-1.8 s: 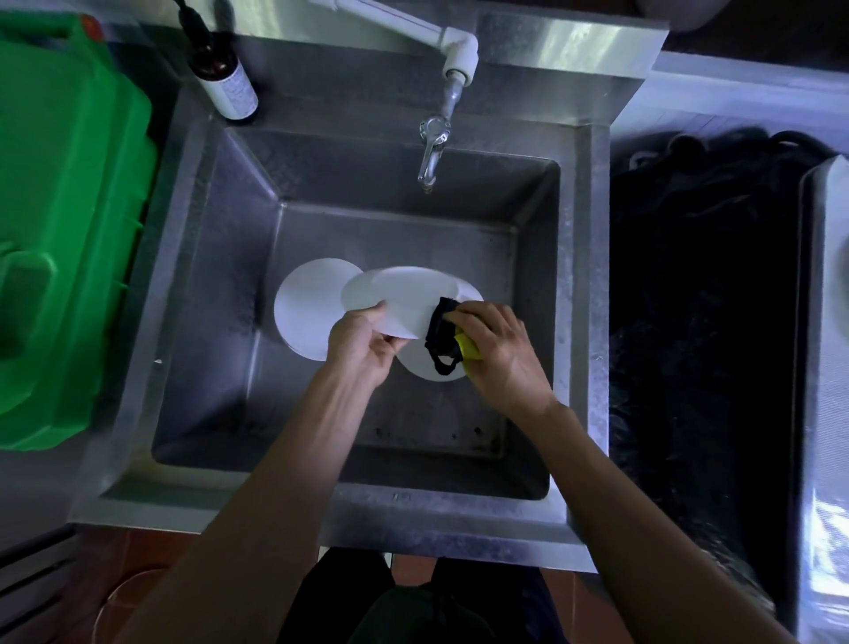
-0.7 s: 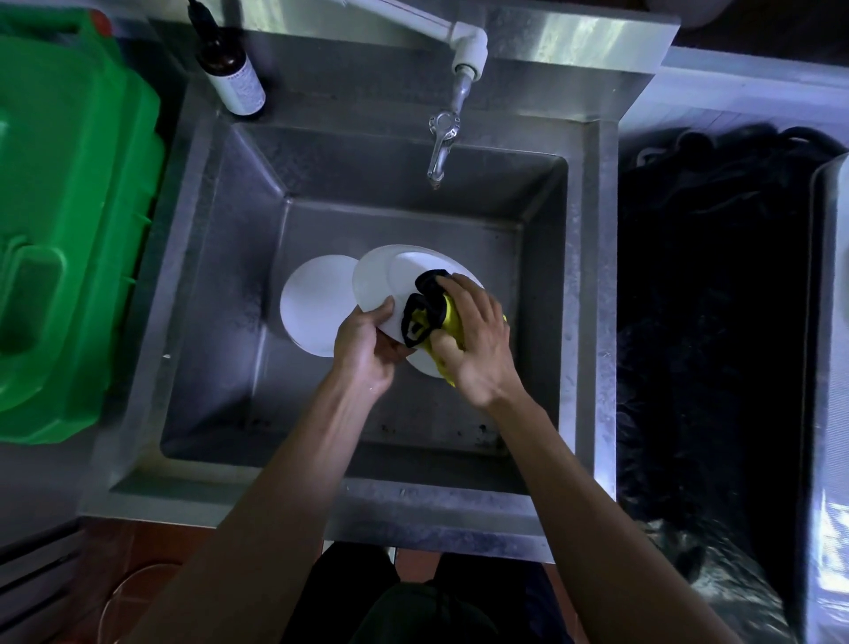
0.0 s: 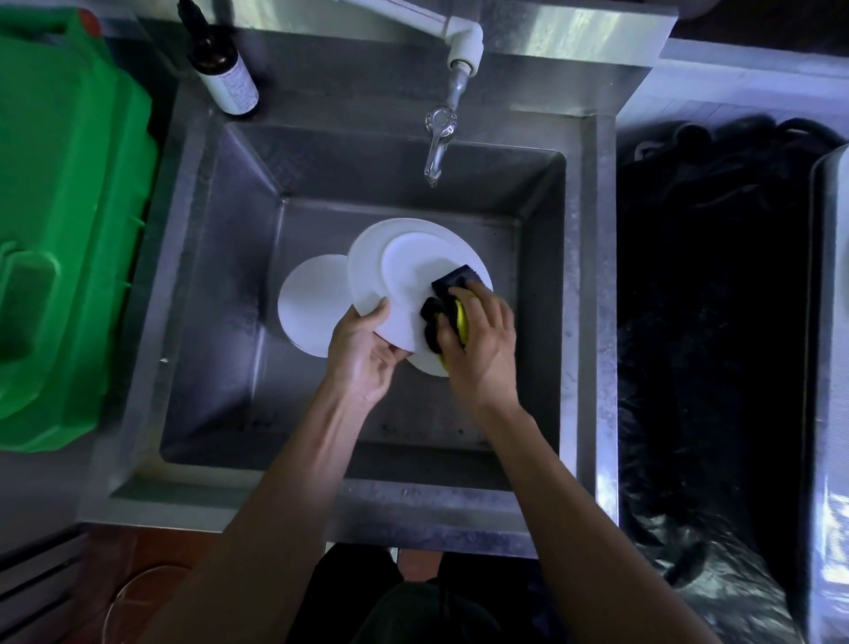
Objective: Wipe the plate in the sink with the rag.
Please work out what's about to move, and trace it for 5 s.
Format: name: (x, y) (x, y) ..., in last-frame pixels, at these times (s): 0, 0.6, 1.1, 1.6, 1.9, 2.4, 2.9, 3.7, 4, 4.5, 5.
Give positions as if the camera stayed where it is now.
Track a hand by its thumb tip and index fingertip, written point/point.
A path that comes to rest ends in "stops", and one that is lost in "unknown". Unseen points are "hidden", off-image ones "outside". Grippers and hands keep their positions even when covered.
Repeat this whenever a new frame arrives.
white round plate: (418, 285) (446, 326) (450, 335) (448, 338) (441, 317) (440, 312) (427, 295) (425, 319) (428, 341) (421, 350) (398, 319)
yellow and black rag: (451, 311) (490, 292) (444, 287) (442, 274) (469, 278) (455, 305) (437, 332) (488, 304) (471, 293) (414, 294) (413, 299)
left hand: (394, 302)/(397, 287) (411, 345)/(420, 322) (422, 350)/(430, 329) (426, 351)/(433, 328) (419, 342)/(424, 320) (419, 321)/(426, 307) (407, 307)/(413, 295) (380, 340)/(394, 317) (387, 361)/(401, 339) (400, 362)/(405, 338) (377, 339)/(385, 311)
right hand: (444, 320)/(454, 294) (482, 277)/(485, 256) (417, 304)/(412, 275) (440, 277)/(441, 254) (469, 277)/(477, 250) (447, 316)/(455, 283) (424, 345)/(432, 313) (482, 294)/(489, 264) (464, 288)/(465, 257) (394, 305)/(391, 273) (417, 323)/(403, 280)

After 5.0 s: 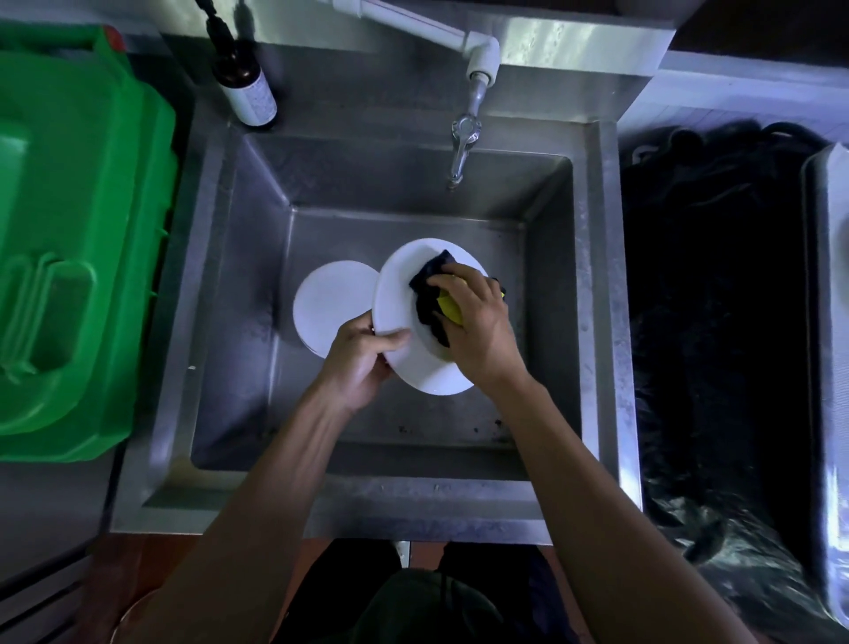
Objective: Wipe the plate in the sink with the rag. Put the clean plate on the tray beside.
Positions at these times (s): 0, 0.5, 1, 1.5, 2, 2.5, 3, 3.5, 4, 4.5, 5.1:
white round plate: (434, 316) (439, 284) (567, 237) outside outside outside outside outside outside outside hidden
yellow and black rag: (443, 297) (493, 310) (624, 312) outside outside outside outside outside outside (608, 303) (471, 314)
left hand: (412, 336)/(416, 311) (423, 305)/(422, 309) (525, 266)/(567, 251) (775, 280)/(848, 286) outside outside outside outside (820, 328)/(834, 306) (525, 318)/(532, 295) (408, 330)/(414, 328)
right hand: (448, 321)/(434, 280) (497, 328)/(490, 286) (630, 339)/(624, 289) outside outside outside outside outside outside (624, 331)/(607, 282) (483, 331)/(468, 299)

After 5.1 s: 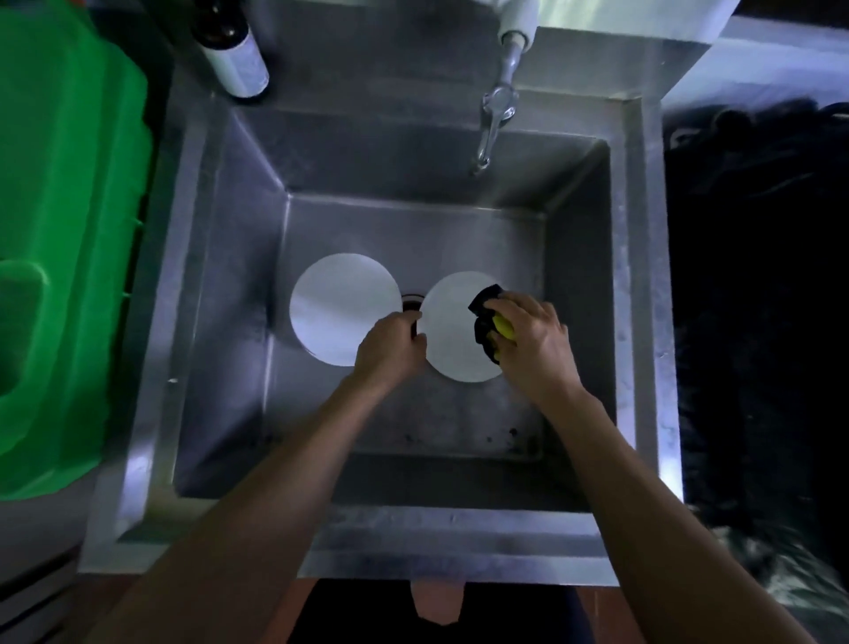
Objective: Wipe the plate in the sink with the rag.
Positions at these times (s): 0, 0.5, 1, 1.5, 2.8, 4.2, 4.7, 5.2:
white round plate: (466, 327) (466, 327) (468, 327) (469, 328) (485, 319) (502, 308) (487, 287) (491, 301)
yellow and black rag: (494, 321) (480, 332) (485, 325) (495, 332) (474, 312) (543, 282) (497, 337) (546, 321)
left hand: (420, 337)/(426, 334) (421, 352)/(419, 350) (429, 356)/(438, 343) (439, 346)/(436, 344) (445, 355)/(453, 329) (460, 353)/(466, 321) (453, 334)/(456, 310) (452, 352)/(458, 326)
right hand: (508, 341)/(491, 304) (488, 344)/(477, 316) (491, 333)/(481, 308) (500, 340)/(492, 316) (477, 340)/(468, 292) (536, 289)/(542, 244) (477, 350)/(488, 311) (542, 333)/(557, 291)

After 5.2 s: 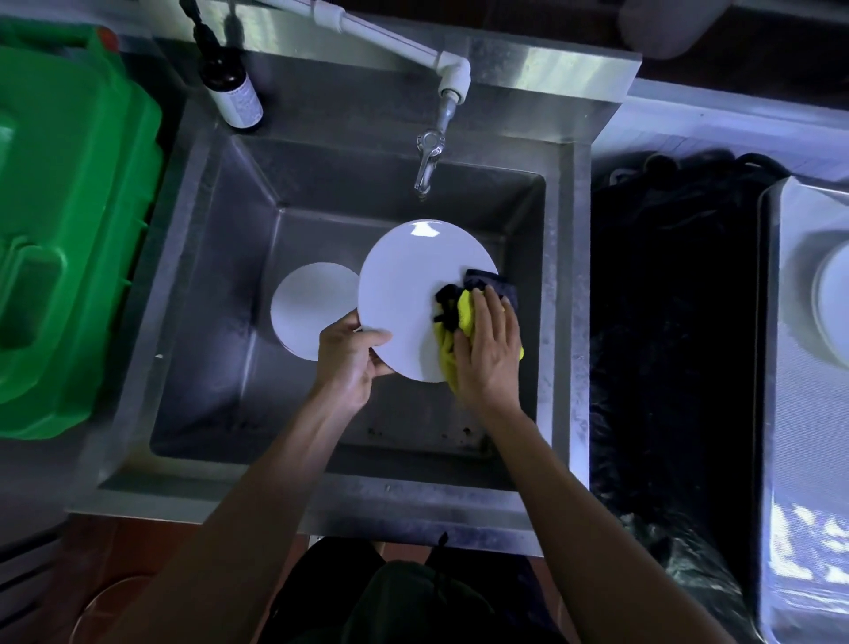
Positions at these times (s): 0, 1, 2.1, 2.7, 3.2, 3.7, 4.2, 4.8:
white round plate: (428, 301) (457, 325) (433, 292) (421, 284) (418, 295) (416, 311) (409, 329) (412, 319)
yellow and black rag: (468, 319) (423, 288) (480, 289) (436, 321) (477, 314) (480, 316) (467, 303) (456, 301)
left hand: (387, 339)/(393, 317) (398, 355)/(414, 332) (400, 329)/(404, 306) (391, 329)/(390, 303) (375, 335)/(379, 311) (359, 335)/(375, 313) (359, 325)/(383, 310) (376, 314)/(422, 293)
right hand: (463, 328)/(479, 294) (407, 312)/(401, 269) (474, 300)/(490, 267) (429, 332)/(445, 302) (473, 302)/(497, 279) (471, 304)/(486, 288) (457, 308)/(468, 277) (474, 315)/(454, 281)

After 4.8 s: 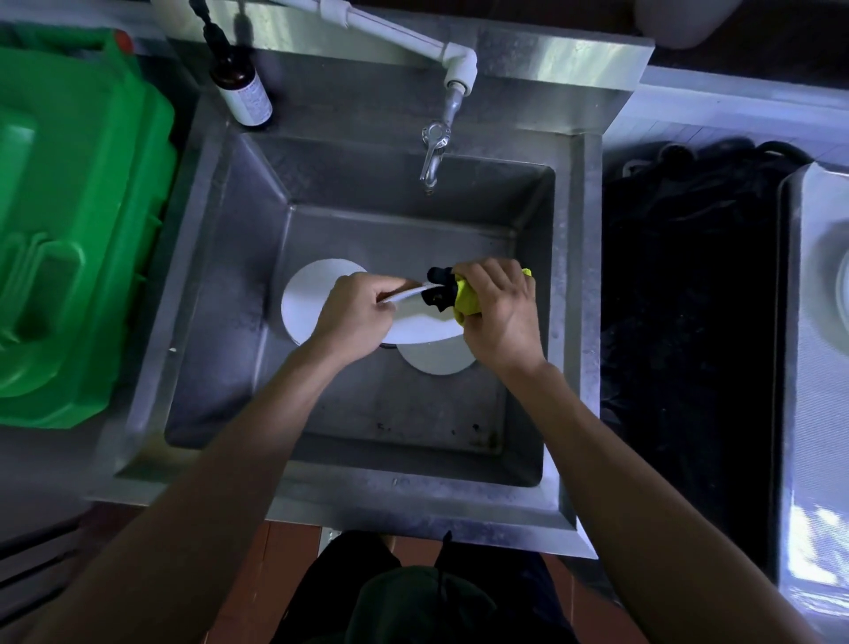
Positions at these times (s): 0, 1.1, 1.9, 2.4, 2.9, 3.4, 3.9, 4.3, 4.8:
white round plate: (418, 312) (417, 290) (422, 278) (422, 281) (430, 312) (439, 331) (437, 340) (436, 333) (427, 298)
yellow and black rag: (462, 293) (461, 336) (438, 298) (452, 310) (486, 307) (451, 278) (424, 292) (459, 290) (450, 294)
left hand: (382, 307)/(427, 286) (395, 293)/(394, 283) (393, 285)/(404, 275) (397, 297)/(403, 283) (399, 327)/(407, 305) (416, 346)/(423, 323) (417, 348)/(425, 329) (415, 348)/(423, 324) (414, 313)/(419, 294)
right hand: (480, 308)/(460, 273) (477, 352)/(463, 308) (414, 307)/(438, 275) (443, 321)/(461, 292) (483, 286)/(490, 269) (447, 293)/(446, 255) (417, 316)/(410, 281) (451, 276)/(452, 260) (445, 300)/(453, 268)

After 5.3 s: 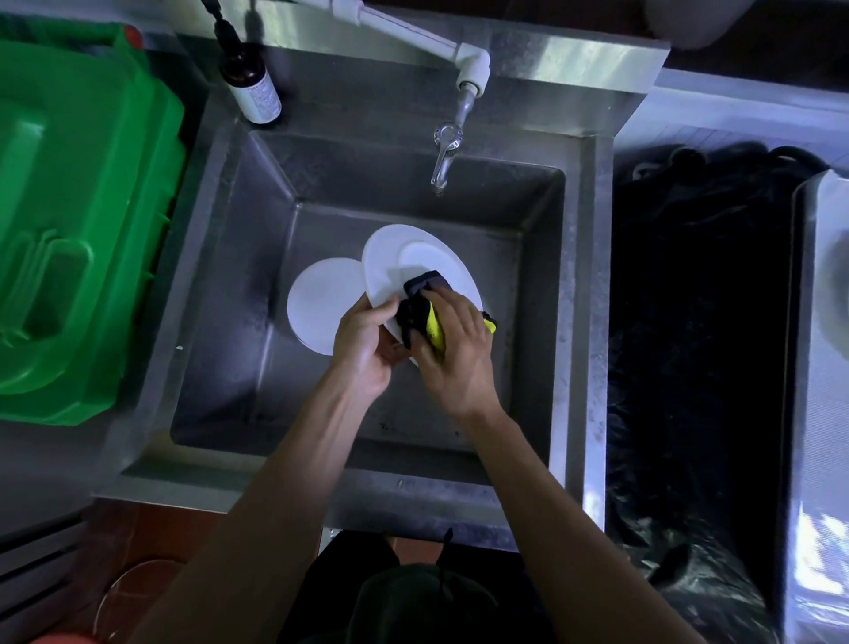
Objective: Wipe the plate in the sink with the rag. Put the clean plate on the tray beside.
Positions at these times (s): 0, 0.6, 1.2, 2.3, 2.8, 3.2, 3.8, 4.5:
white round plate: (421, 285) (396, 288) (391, 320) outside outside outside outside outside
yellow and black rag: (430, 313) (465, 318) (447, 296) outside outside outside outside outside
left hand: (400, 299)/(408, 283) (365, 299)/(373, 284) (371, 328)/(382, 313) (834, 306)/outside outside outside outside (731, 349)/(714, 352)
right hand: (415, 332)/(426, 293) (458, 305)/(470, 285) (448, 294)/(452, 261) outside outside outside outside outside

